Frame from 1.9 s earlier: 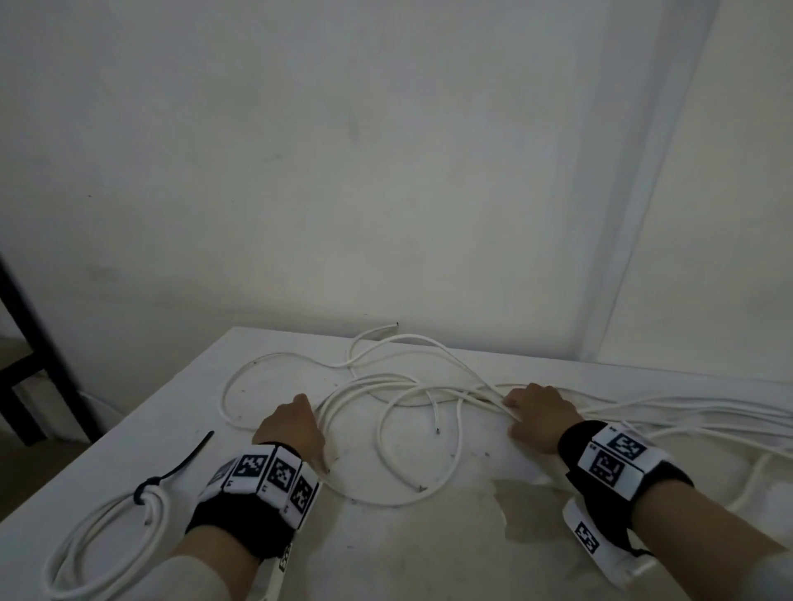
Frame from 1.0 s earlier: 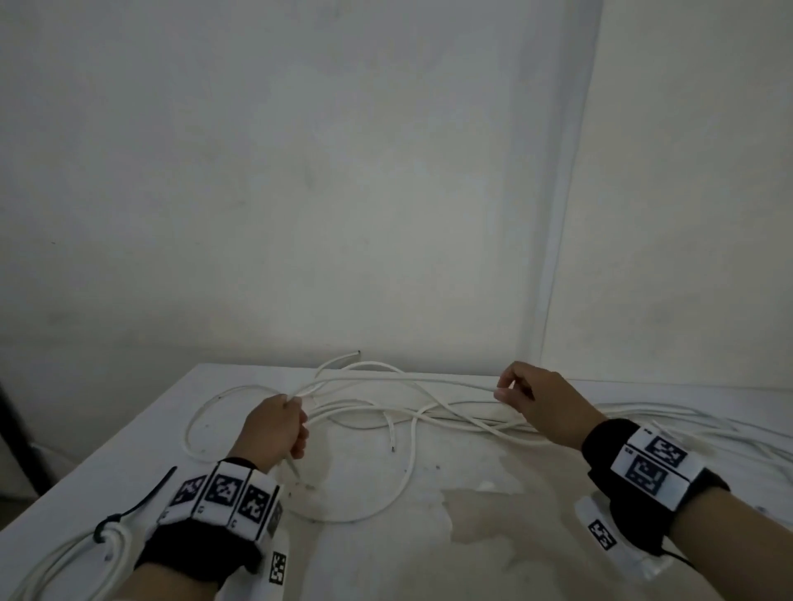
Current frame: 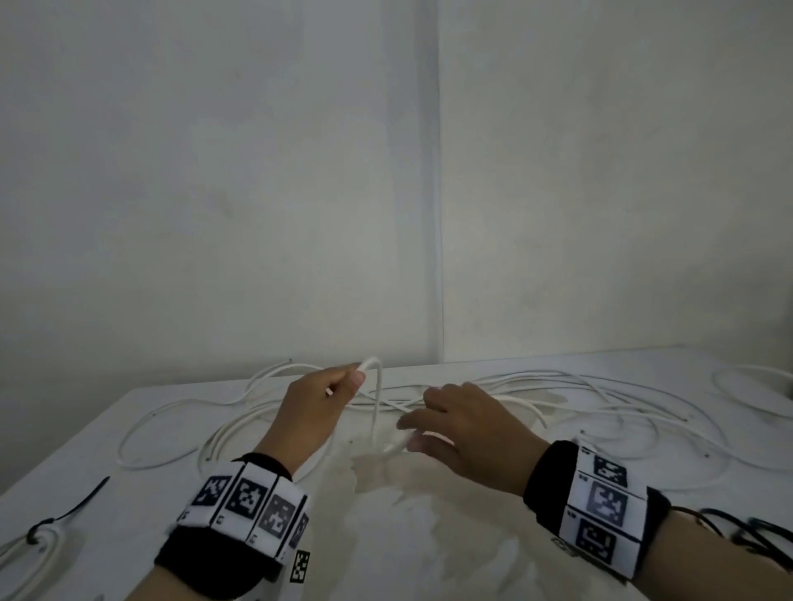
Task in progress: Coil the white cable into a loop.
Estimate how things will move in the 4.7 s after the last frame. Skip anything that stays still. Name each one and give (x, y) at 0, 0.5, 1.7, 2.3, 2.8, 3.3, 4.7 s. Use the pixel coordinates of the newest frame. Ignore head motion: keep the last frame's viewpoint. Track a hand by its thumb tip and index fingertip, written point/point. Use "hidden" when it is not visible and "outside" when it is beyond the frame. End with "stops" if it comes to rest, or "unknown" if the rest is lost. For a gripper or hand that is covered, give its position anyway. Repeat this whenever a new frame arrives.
white cable: (394, 444) (425, 450) (430, 430) (444, 432) (430, 440) (424, 437) (441, 426)
left hand: (361, 368)/(373, 377) (416, 388)/(429, 430) (407, 386)/(417, 407) (402, 421)/(408, 419) (428, 437)/(415, 432) (389, 412)/(392, 414) (406, 406)/(424, 428)
right hand: (404, 425)/(411, 432) (436, 377)/(434, 389) (431, 380)/(441, 409) (456, 384)/(458, 412) (443, 392)/(445, 415) (440, 399)/(444, 419) (449, 383)/(450, 393)

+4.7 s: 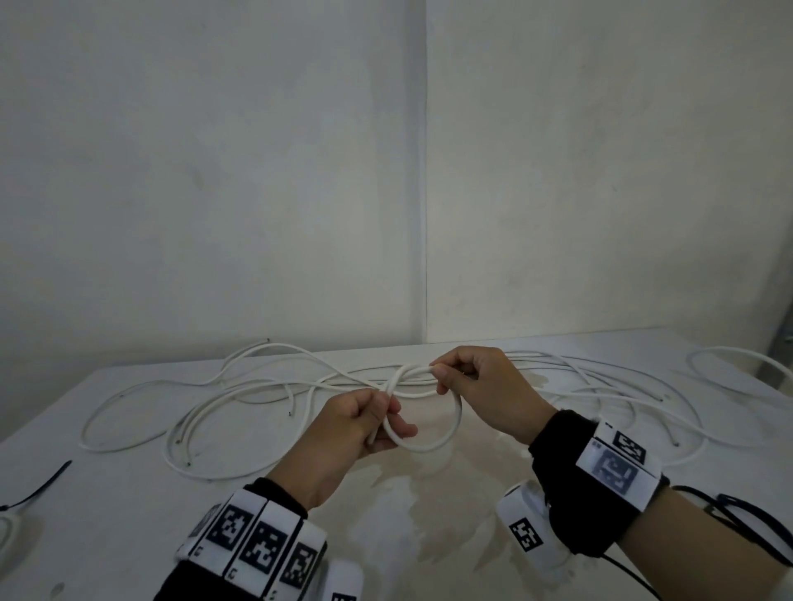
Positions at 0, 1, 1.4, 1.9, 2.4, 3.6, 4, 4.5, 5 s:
white cable: (420, 408) (331, 359) (328, 375) (370, 404) (373, 432) (410, 432) (354, 401) (301, 357) (313, 353)
left hand: (384, 388)/(402, 410) (269, 353)/(289, 366) (300, 358)/(320, 374) (361, 381)/(376, 409) (376, 388)/(398, 420) (392, 387)/(407, 426) (321, 357)/(338, 384) (250, 326)/(273, 344) (269, 319)/(294, 337)
right hand: (430, 364)/(430, 374) (473, 357)/(472, 369) (421, 412)/(421, 419) (379, 401)/(379, 398) (388, 393)/(379, 393) (428, 400)/(402, 395) (450, 366)/(433, 365) (428, 373)/(415, 369) (418, 411)/(415, 412)

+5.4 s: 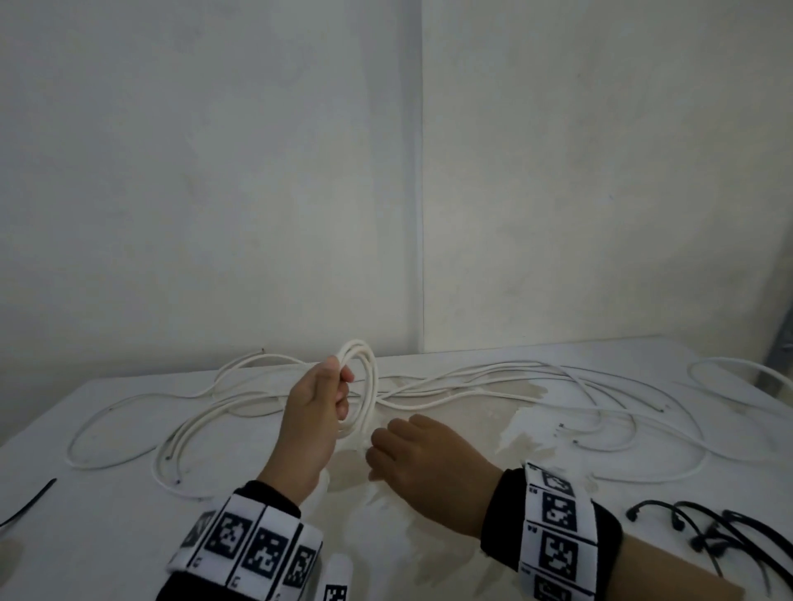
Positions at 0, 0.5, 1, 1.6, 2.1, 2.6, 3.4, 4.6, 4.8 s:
white cable: (356, 390) (344, 390) (378, 450) (402, 458) (406, 462) (412, 465) (421, 465) (429, 466) (430, 470)
left hand: (331, 358)/(352, 382) (314, 356)/(340, 377) (364, 398)/(377, 438) (374, 398)/(393, 435) (378, 405)/(396, 443) (386, 397)/(404, 446) (398, 410)/(411, 447) (396, 416)/(413, 450) (403, 404)/(415, 452)
right hand: (375, 461)/(386, 472) (386, 466)/(383, 470) (375, 417)/(386, 421) (404, 384)/(413, 402) (401, 389)/(412, 411) (401, 390)/(415, 406) (417, 384)/(422, 414) (418, 389)/(423, 407) (411, 394)/(420, 409)

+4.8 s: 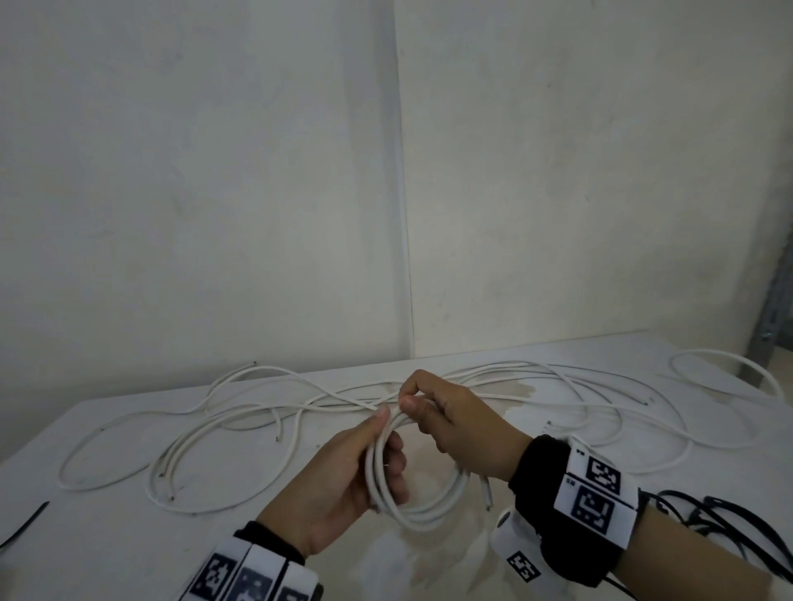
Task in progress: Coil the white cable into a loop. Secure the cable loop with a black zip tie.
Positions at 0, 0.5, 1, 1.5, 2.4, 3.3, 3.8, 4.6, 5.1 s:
white cable: (416, 471) (400, 469) (393, 448) (389, 445) (394, 423) (422, 442) (487, 482) (616, 533) (627, 523)
left hand: (389, 408)/(401, 454) (380, 409)/(366, 452) (367, 395)/(359, 435) (362, 393)/(352, 433) (345, 393)/(372, 429) (395, 399)/(387, 438) (471, 415)/(458, 457) (590, 461)/(590, 505) (593, 451)/(606, 497)
right hand: (397, 397)/(405, 412) (419, 401)/(405, 411) (400, 406)/(401, 430) (404, 453)/(385, 424) (409, 391)/(400, 389) (438, 403)/(417, 397) (488, 423)/(466, 422) (629, 469)/(592, 452) (749, 485)/(734, 475)

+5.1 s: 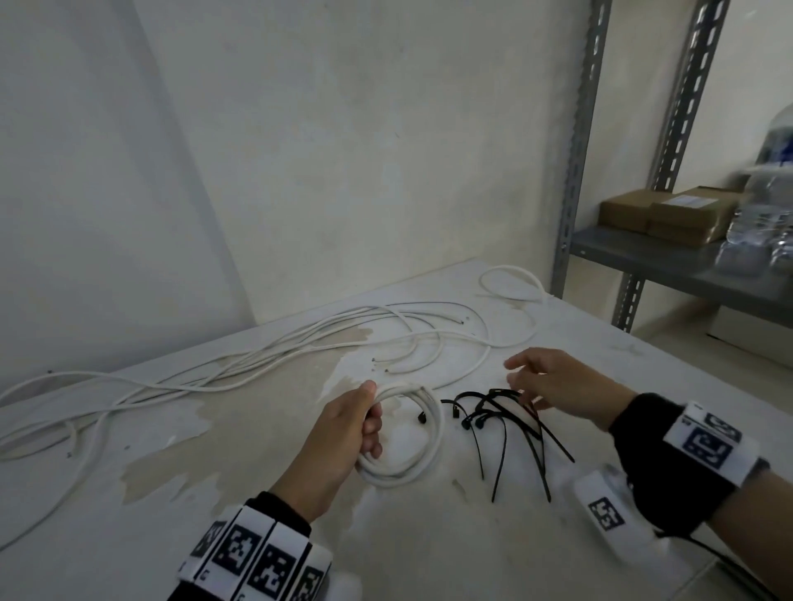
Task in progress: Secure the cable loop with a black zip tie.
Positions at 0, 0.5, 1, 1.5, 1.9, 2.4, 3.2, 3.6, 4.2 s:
white cable: (399, 435) (387, 428) (364, 431) (320, 428) (259, 431) (232, 446) (236, 450) (246, 451) (237, 455)
black zip tie: (539, 420) (532, 421) (540, 410) (399, 340) (286, 433) (217, 454) (193, 421) (204, 425) (195, 427)
left hand: (373, 380)/(379, 418) (360, 375)/(370, 411) (333, 379)/(343, 417) (284, 379)/(297, 414) (223, 386)/(241, 422) (195, 398)/(223, 385) (189, 398)/(234, 387) stops
right hand: (504, 373)/(499, 368) (520, 410)/(523, 408) (524, 390)/(529, 399) (403, 343)/(400, 353) (295, 434)/(305, 434) (211, 435)/(249, 419) (201, 426)/(200, 458) (217, 427)/(224, 458) (211, 427)/(215, 456)

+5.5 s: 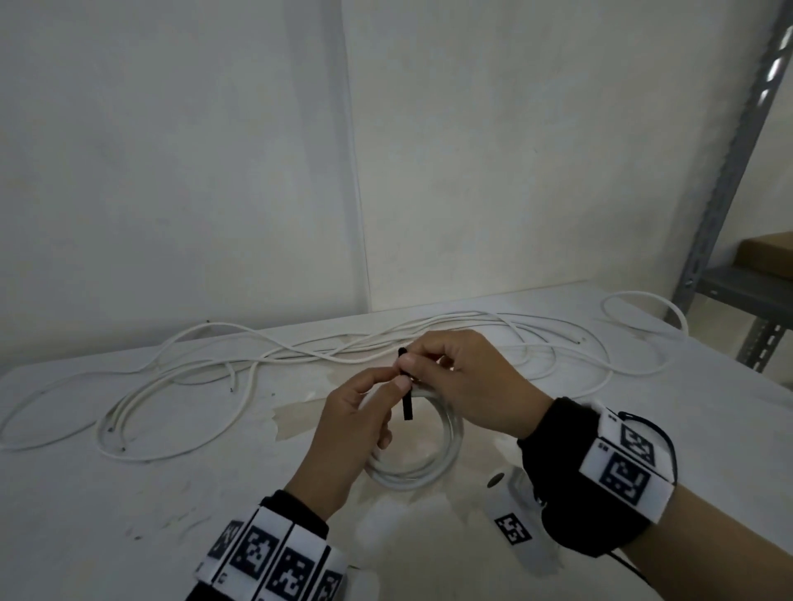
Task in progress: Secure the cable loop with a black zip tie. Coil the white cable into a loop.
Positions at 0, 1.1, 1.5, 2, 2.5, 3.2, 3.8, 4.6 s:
white cable: (413, 439) (436, 440) (405, 427) (311, 430) (174, 459) (10, 508) outside outside
black zip tie: (406, 384) (434, 336) (401, 333) (327, 342) (209, 368) (68, 417) outside outside
left hand: (401, 376)/(415, 376) (430, 372)/(436, 383) (395, 360)/(402, 372) (281, 408)/(295, 398) (149, 435)/(165, 430) outside/(1, 502) outside (97, 418)/(89, 416)
right hand: (399, 354)/(396, 373) (423, 321)/(436, 345) (398, 343)/(402, 364) (327, 377)/(322, 382) (221, 409)/(207, 397) (58, 473)/(98, 418) (85, 443)/(113, 417) (258, 379)/(269, 362)

